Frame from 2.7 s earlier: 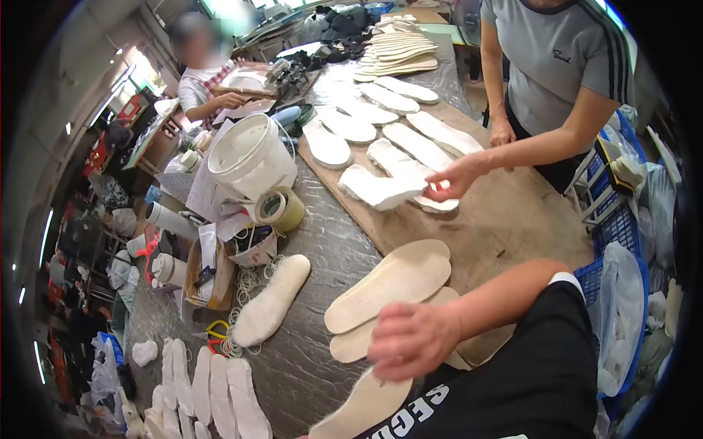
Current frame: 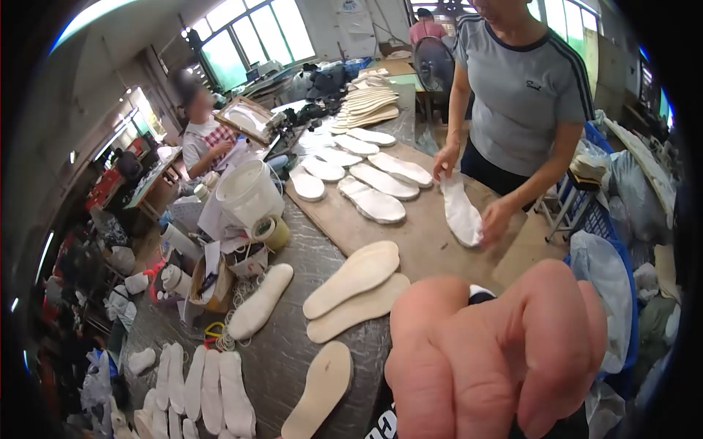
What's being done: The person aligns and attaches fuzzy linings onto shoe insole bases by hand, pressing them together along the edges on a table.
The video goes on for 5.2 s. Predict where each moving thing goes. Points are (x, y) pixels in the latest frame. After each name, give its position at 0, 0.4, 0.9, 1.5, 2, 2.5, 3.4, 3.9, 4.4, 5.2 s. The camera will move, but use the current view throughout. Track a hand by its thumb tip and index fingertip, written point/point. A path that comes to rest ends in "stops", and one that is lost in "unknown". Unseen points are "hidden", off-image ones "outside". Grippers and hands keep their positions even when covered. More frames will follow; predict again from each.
cream insole with fuzzy lining attached: (319, 392) (320, 390) (311, 404) (300, 411) (302, 408) (305, 410) (300, 407) (303, 404) (304, 404) (297, 421)
left hand: (288, 438)/(289, 435) (289, 435)/(293, 433) outside outside outside outside outside outside outside outside

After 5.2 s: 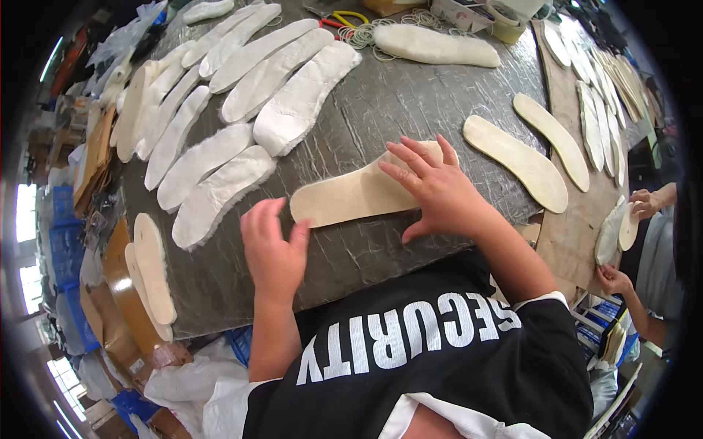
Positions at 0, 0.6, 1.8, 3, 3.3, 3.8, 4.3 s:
cream insole with fuzzy lining attached: (368, 189) (376, 209) (394, 242) (394, 239) (395, 238) (389, 237) (376, 241)
left hand: (311, 219)/(288, 198) (338, 221)/(340, 212) (368, 252)/(373, 246) (372, 229)/(370, 226) (370, 230)/(369, 227) (373, 230)/(371, 230) (354, 247)/(344, 222)
right hand: (408, 233)/(383, 162) (436, 225)/(403, 186) (389, 220)/(399, 221) (421, 242)/(401, 214) (413, 229)/(410, 212) (406, 221)/(408, 210) (397, 223)/(403, 213)

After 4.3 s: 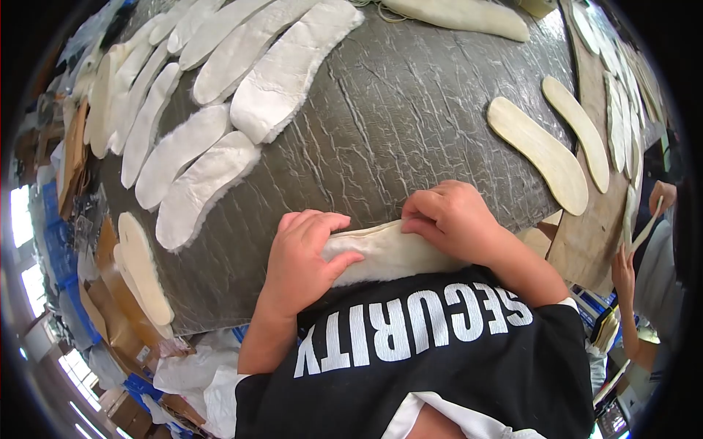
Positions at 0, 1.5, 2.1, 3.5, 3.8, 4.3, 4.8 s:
cream insole with fuzzy lining attached: (382, 250) (379, 222) (380, 175) (395, 255) (398, 255) (400, 257) (390, 255)
left hand: (357, 255)/(345, 229) (357, 257)/(353, 212) (380, 213)/(377, 196) (385, 248)/(382, 239) (393, 251)/(392, 242) (398, 248)/(395, 248) (367, 276)/(361, 244)
right hand: (407, 227)/(415, 217) (436, 247)/(404, 196) (426, 205)/(413, 169) (424, 249)/(416, 224) (422, 248)/(417, 222) (421, 251)/(420, 227) (419, 243)/(424, 226)

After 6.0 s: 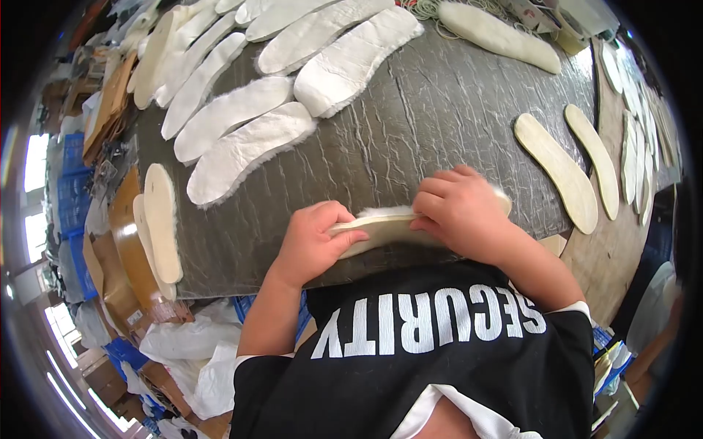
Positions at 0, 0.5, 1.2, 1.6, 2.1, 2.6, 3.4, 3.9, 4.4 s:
cream insole with fuzzy lining attached: (395, 225) (405, 209) (156, 196) (158, 210) stops
white fuzzy lining: (248, 149) (248, 149) (248, 149) (245, 153) (253, 216) (243, 218) (269, 249) (389, 213) (411, 210)
wide white fuzzy lining: (355, 60) (355, 60) (355, 60) (355, 60) (347, 181) (378, 110) (371, 91) stops
left hand: (362, 238)/(351, 223) (391, 249)/(377, 182) (168, 239)/(135, 228) (294, 156)/(289, 154) (272, 287)/(276, 281) (260, 279)/(260, 273) (278, 315)/(257, 312) (293, 269)/(293, 262) (358, 216)/(364, 208)
right hand: (416, 227)/(428, 215) (400, 260)/(395, 179) (456, 210)/(454, 189) (433, 230)/(429, 221) (358, 190)/(326, 176) (433, 91)/(404, 71) (218, 192)/(217, 175) (460, 189)/(460, 185) (568, 189)/(581, 169)

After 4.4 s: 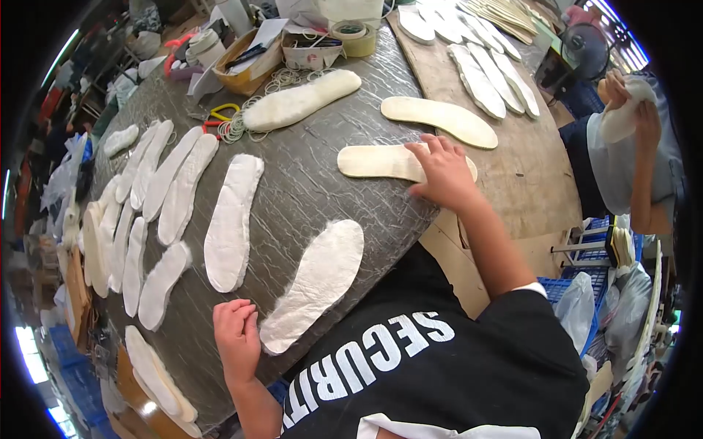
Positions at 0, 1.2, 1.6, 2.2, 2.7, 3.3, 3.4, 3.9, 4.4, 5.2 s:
white fuzzy lining: (315, 285) (315, 285) (336, 274) (320, 251) (318, 251) (315, 249) (314, 249) (305, 271) (296, 294) (307, 297)
cream insole base: (404, 164) (290, 291) (304, 282) (325, 265) (326, 265) (328, 266) (327, 267) (327, 265) (305, 279) (292, 283)
left hand: (256, 316)/(254, 309) (313, 341)/(250, 300) (302, 332)/(274, 293) (322, 308)/(304, 269) (325, 308)/(305, 270) (331, 308)/(308, 270) (329, 310)/(308, 269) (335, 311)/(312, 266) (264, 319)/(254, 301) (261, 310)/(266, 312)
right hand: (413, 172)/(411, 148) (351, 234)/(337, 241) (348, 232)/(337, 226) (373, 229)/(356, 228) (373, 229)/(356, 228) (373, 232)/(355, 227) (374, 232)/(356, 228) (354, 276)/(324, 221) (312, 287)/(280, 253) (273, 278)/(271, 275)

